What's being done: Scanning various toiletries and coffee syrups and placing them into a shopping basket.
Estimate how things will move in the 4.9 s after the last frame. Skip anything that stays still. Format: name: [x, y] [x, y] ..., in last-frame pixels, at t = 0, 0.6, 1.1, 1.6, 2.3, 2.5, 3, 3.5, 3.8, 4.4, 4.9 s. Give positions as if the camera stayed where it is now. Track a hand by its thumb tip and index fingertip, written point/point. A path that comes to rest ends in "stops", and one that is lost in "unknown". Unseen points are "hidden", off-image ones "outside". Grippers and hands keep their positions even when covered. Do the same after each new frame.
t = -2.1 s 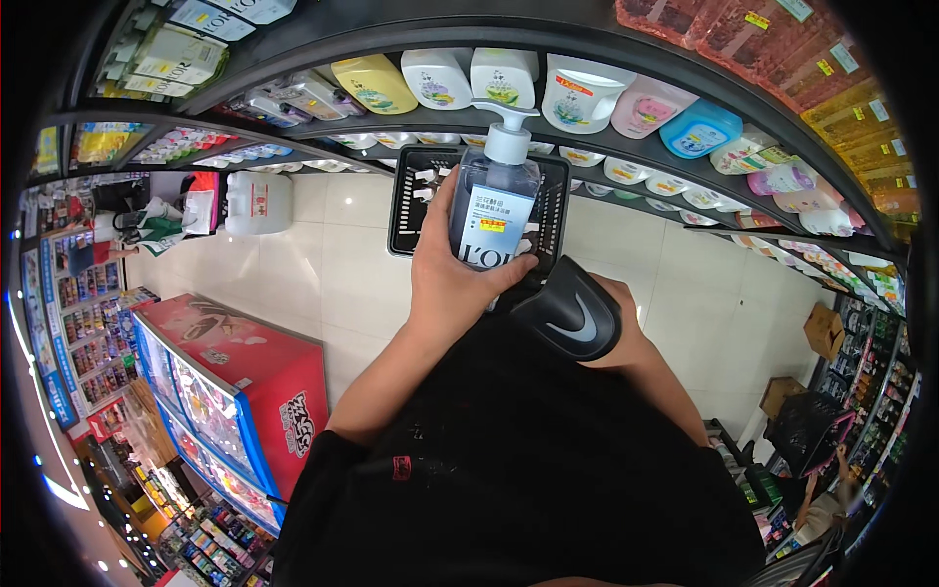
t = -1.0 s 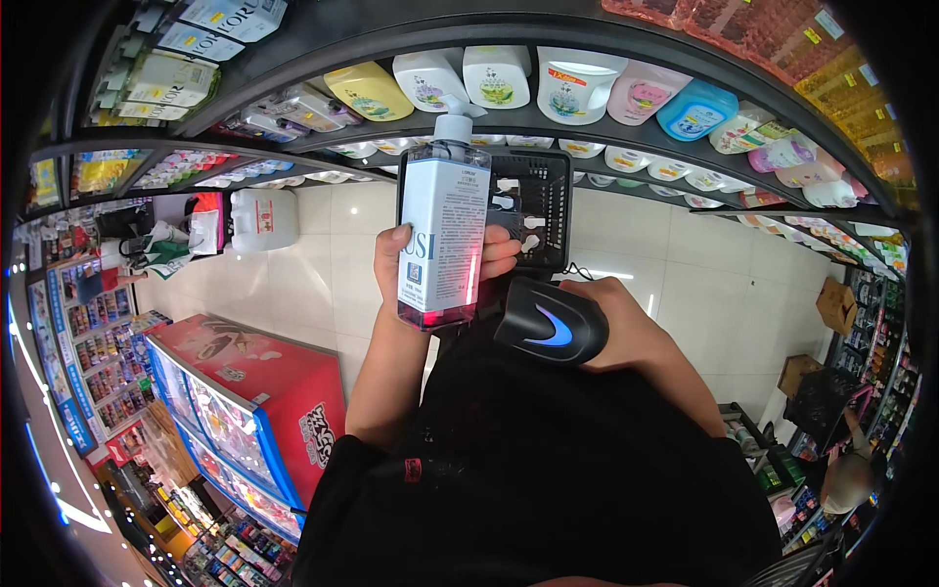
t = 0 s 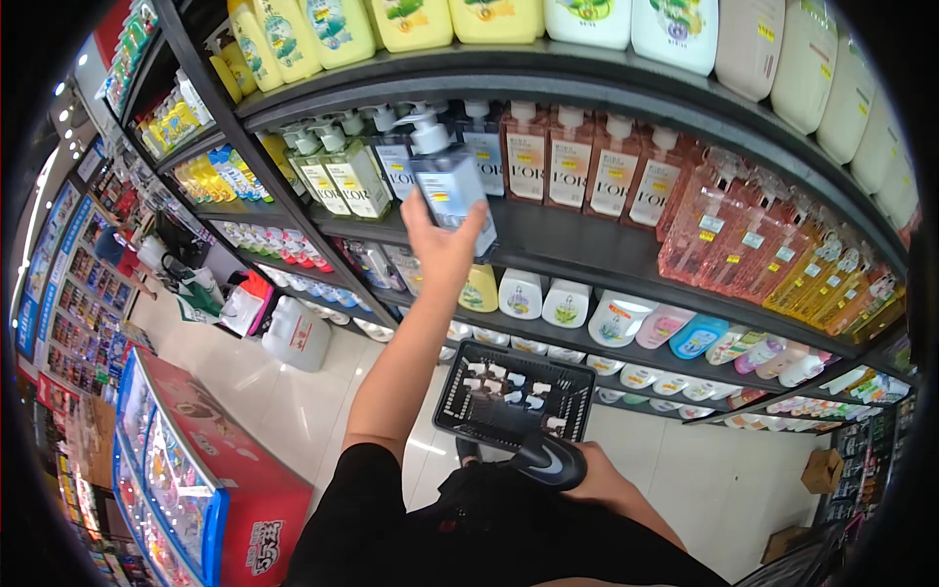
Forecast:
black handheld barcode scanner: [550, 461] [543, 450] [553, 447] [571, 456] [555, 455] [548, 452] [539, 450] [539, 451] [534, 451] [535, 450] [544, 452]
blue L'ORUS pump bottle: [452, 198] [475, 168] [473, 172] [474, 164] [476, 161] [478, 157] [474, 173] stops
left hand: [478, 210]/[429, 186] [495, 196]/[483, 201] [490, 193]/[459, 162] [494, 187]/[464, 145] [498, 166]/[483, 126] [497, 169]/[477, 126] [454, 155]/[437, 129] [457, 156]/[449, 123] [456, 152]/[448, 122] [449, 164]/[452, 117] [495, 210]/[482, 199]
right hand: [548, 483]/[545, 455] [537, 475]/[538, 447] [545, 477]/[547, 439] [563, 484]/[565, 450] [543, 480]/[548, 446] [536, 478]/[543, 444] [528, 476]/[535, 439] [528, 477]/[535, 439] [524, 476]/[530, 440] [524, 477]/[530, 439] [531, 478]/[538, 446]

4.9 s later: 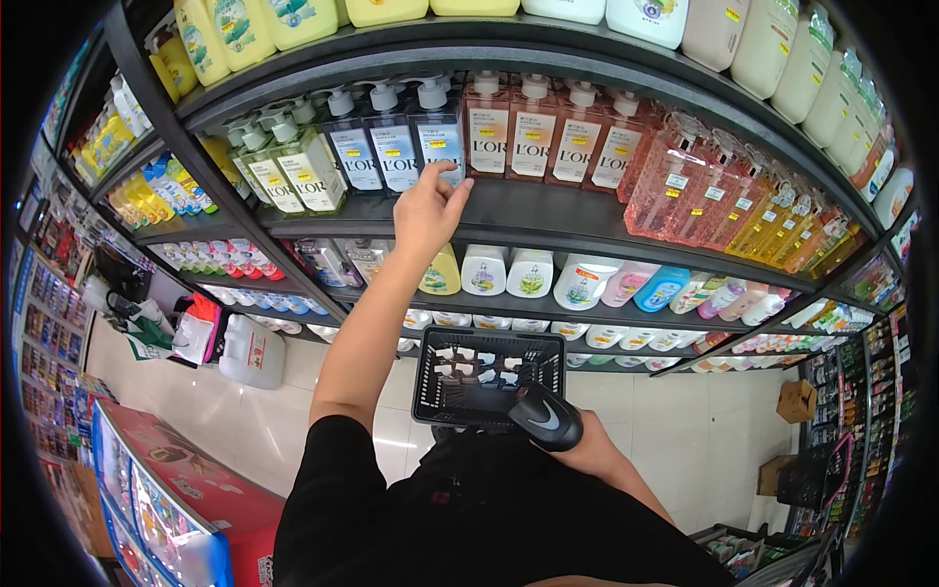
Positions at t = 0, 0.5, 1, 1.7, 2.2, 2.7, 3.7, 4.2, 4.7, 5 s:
black handheld barcode scanner: [546, 418] [553, 418] [550, 418] [564, 428] [581, 434] [590, 451] [530, 401] [515, 373] [493, 373] [481, 392]
blue L'ORUS pump bottle: hidden hidden hidden [488, 378] [488, 378] [489, 382] [407, 352] [435, 369] [410, 359] [399, 356]
left hand: [462, 183]/[447, 173] [464, 147]/[423, 109] [463, 148]/[417, 100] [438, 207]/[407, 178] [470, 405]/[465, 401] [494, 393]/[483, 376] [345, 309]/[354, 313] [359, 297]/[387, 298] [341, 290]/[387, 269] [355, 283]/[391, 283]
right hand: [539, 446]/[538, 413] [543, 445]/[544, 413] [543, 448]/[542, 411] [556, 454]/[555, 420] [573, 457]/[575, 434] [585, 473]/[584, 447] [496, 421]/[508, 391] [478, 415]/[493, 370] [447, 410]/[470, 364] [436, 416]/[458, 367]

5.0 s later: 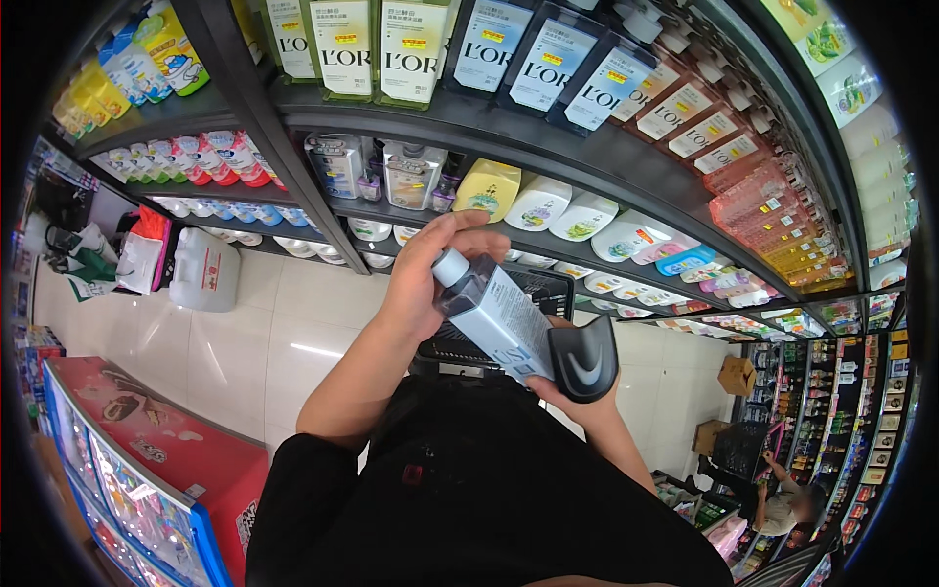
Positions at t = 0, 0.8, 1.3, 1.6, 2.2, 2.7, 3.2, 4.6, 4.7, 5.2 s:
black handheld barcode scanner: [584, 360] [587, 348] [581, 363] [594, 361] [582, 414] [602, 406] [603, 386] [585, 377] [583, 377] [607, 374]
blue L'ORUS pump bottle: [499, 317] [502, 352] [490, 361] [506, 349] [495, 301] [547, 305] [542, 241] [469, 47] [465, 45] [448, 48]
left hand: [442, 213]/[485, 218] [416, 217]/[477, 228] [427, 236]/[431, 266] [430, 247]/[455, 239] [445, 266]/[498, 263] [535, 278]/[531, 260] [547, 233]/[504, 181] [487, 85]/[469, 39] [485, 91]/[471, 46] [456, 309]/[459, 300]
right hand: [528, 385]/[552, 328] [555, 389]/[553, 337] [530, 403]/[542, 346] [538, 392]/[555, 339] [582, 441]/[578, 393] [607, 433]/[599, 389] [607, 417]/[599, 378] [575, 409]/[575, 356] [575, 410]/[576, 358] [602, 398]/[606, 363]

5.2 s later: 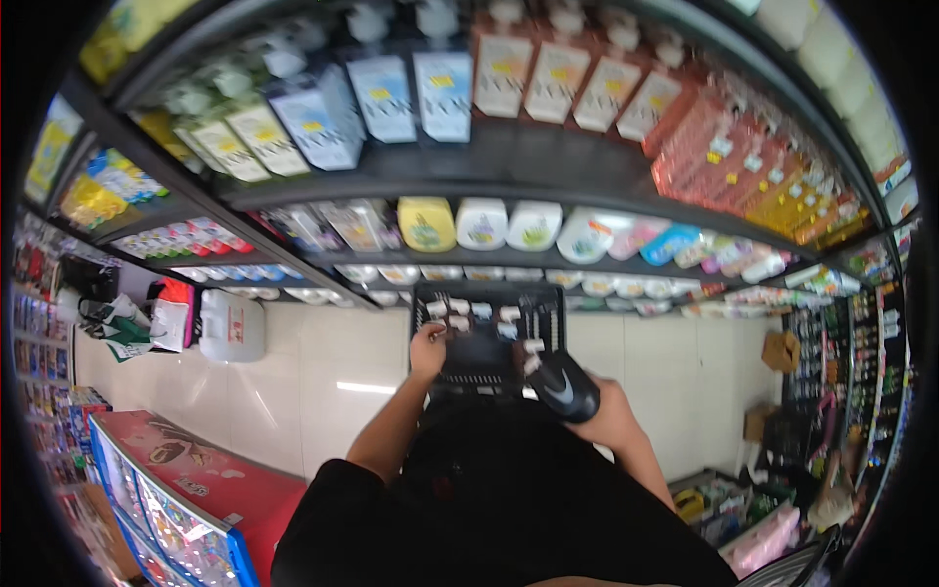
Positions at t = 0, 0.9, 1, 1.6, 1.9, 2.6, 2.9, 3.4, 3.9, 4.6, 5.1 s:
black handheld barcode scanner: [565, 387] [624, 394] [621, 384] [611, 324] [607, 366] [607, 401] [608, 389] [579, 389] [559, 385] [531, 390] [550, 396]
blue L'ORUS pump bottle: [508, 332] [507, 336] [512, 335] [576, 327] [550, 331] [545, 331] [507, 282] [383, 116] [373, 109] [382, 130] [382, 130]
left hand: [439, 335]/[442, 326] [507, 350]/[501, 337] [507, 344]/[501, 332] [512, 281]/[504, 272] [513, 314]/[550, 308] [503, 307]/[541, 304] [497, 282]/[476, 246] [414, 121]/[328, 107] [407, 126]/[364, 99] [444, 236]/[422, 198] [456, 338]/[456, 325]
right hand: [560, 414]/[564, 376] [625, 416]/[627, 392] [621, 405]/[623, 381] [584, 357]/[588, 330] [592, 402]/[591, 359] [620, 422]/[610, 394] [617, 415]/[607, 385] [587, 414]/[582, 387] [568, 414]/[558, 379] [537, 417]/[530, 380] [550, 422]/[549, 394]

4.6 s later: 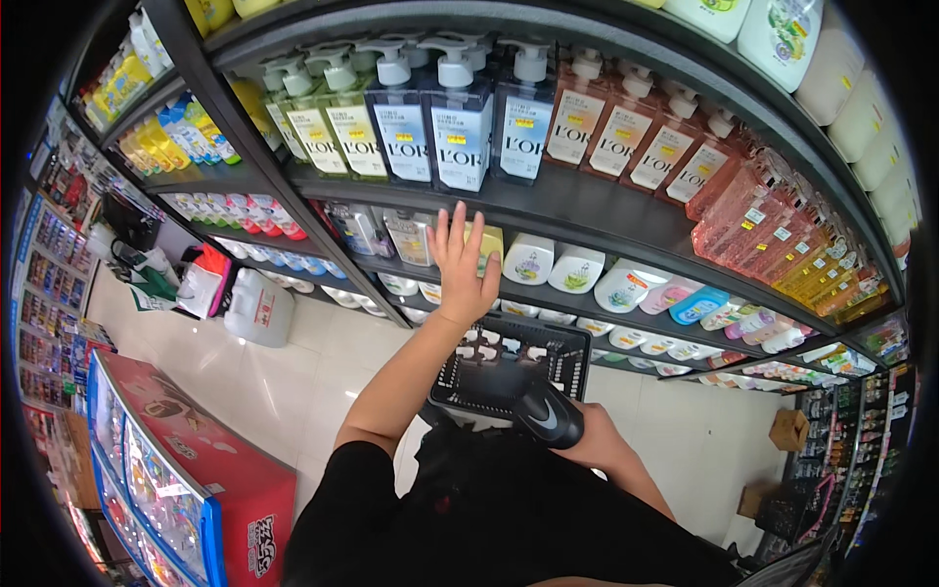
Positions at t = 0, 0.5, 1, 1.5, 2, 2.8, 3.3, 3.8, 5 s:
black handheld barcode scanner: [547, 417] [564, 427] [611, 451] [615, 376] [602, 394] [588, 441] [596, 429] stops
blue L'ORUS pump bottle: [511, 348] [511, 348] [512, 353] [573, 361] [575, 346] [532, 336] [547, 276] [518, 138] [512, 143]
left hand: [492, 259]/[478, 219] [480, 363]/[482, 351] [510, 359]/[508, 352] [544, 301]/[538, 304] [559, 355]/[552, 332] [494, 298]/[535, 308] [536, 264]/[535, 242] [533, 148]/[469, 117] [467, 143]/[436, 107]
right hand: [549, 443]/[548, 407] [559, 451]/[563, 424] [601, 471]/[609, 448] [586, 410]/[595, 376] [585, 410]/[600, 376] [596, 467]/[583, 426] [598, 457]/[595, 423] stops

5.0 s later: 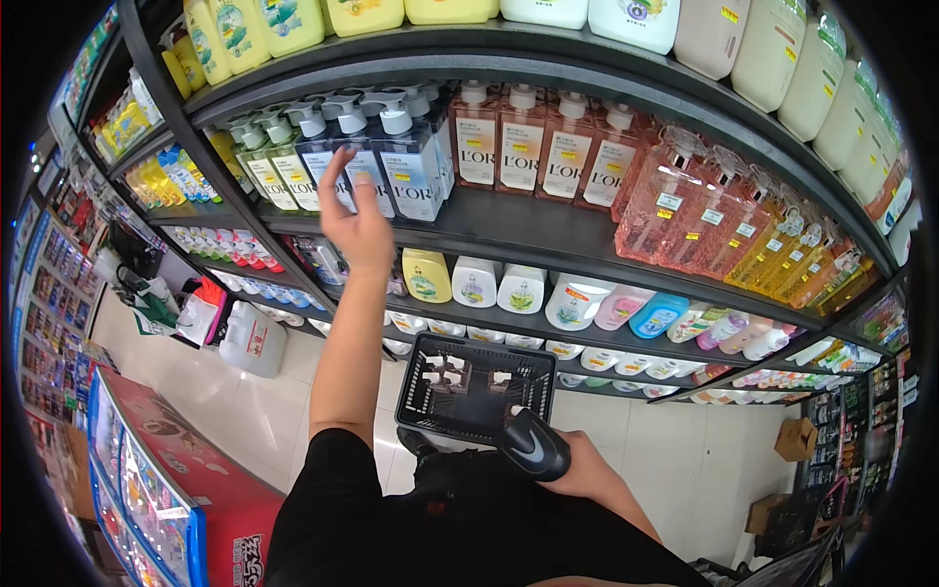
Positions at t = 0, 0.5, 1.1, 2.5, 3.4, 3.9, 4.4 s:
black handheld barcode scanner: [534, 445] [534, 271] [484, 188] [532, 179] [535, 181] stops
blue L'ORUS pump bottle: [362, 172] [362, 172] [383, 172] [391, 170] stops
blue L'ORUS pump bottle: [409, 173] [409, 173] [412, 172] [420, 177] [430, 176] stops
left hand: [375, 178]/[348, 152] [419, 251]/[404, 210] [439, 231]/[428, 188] [432, 236]/[420, 185] [301, 199]/[272, 177] [315, 200]/[278, 178] [261, 213]/[236, 200]
right hand: [527, 472]/[527, 439] [498, 300]/[509, 253] [457, 206]/[467, 183] [505, 194]/[510, 179] [512, 196]/[517, 191] stops

